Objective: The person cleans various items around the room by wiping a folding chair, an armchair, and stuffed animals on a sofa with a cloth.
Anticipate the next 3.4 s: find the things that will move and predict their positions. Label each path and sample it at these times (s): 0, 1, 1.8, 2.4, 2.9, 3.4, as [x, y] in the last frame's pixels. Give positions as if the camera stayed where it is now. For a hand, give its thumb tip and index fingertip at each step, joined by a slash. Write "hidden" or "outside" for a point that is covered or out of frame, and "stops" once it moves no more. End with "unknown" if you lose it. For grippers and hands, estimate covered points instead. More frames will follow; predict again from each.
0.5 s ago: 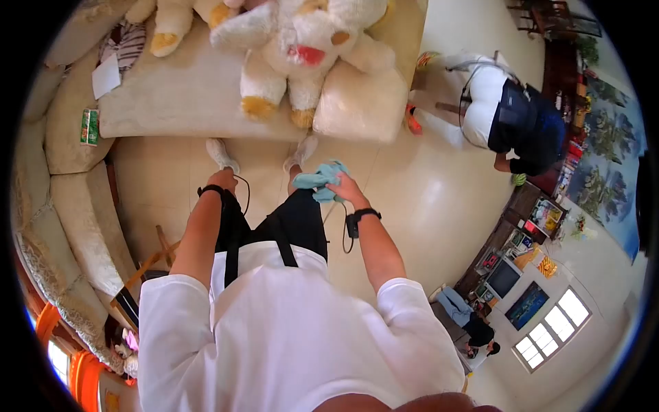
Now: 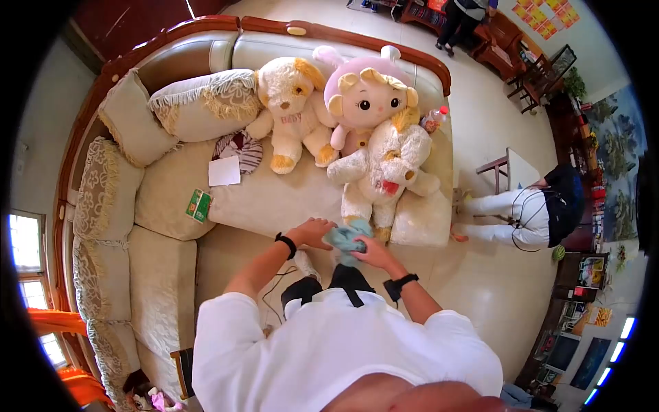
light teal cleaning cloth: [347, 240] [304, 188] [295, 189] [283, 133] [277, 99] [270, 58]
left hand: [330, 249]/[333, 229] [222, 141]/[215, 120] unknown
right hand: [354, 258]/[356, 244] [317, 200]/[329, 203] [308, 192]/[318, 197] [287, 142]/[286, 134] [293, 99]/[301, 88] [360, 67]/[368, 69]

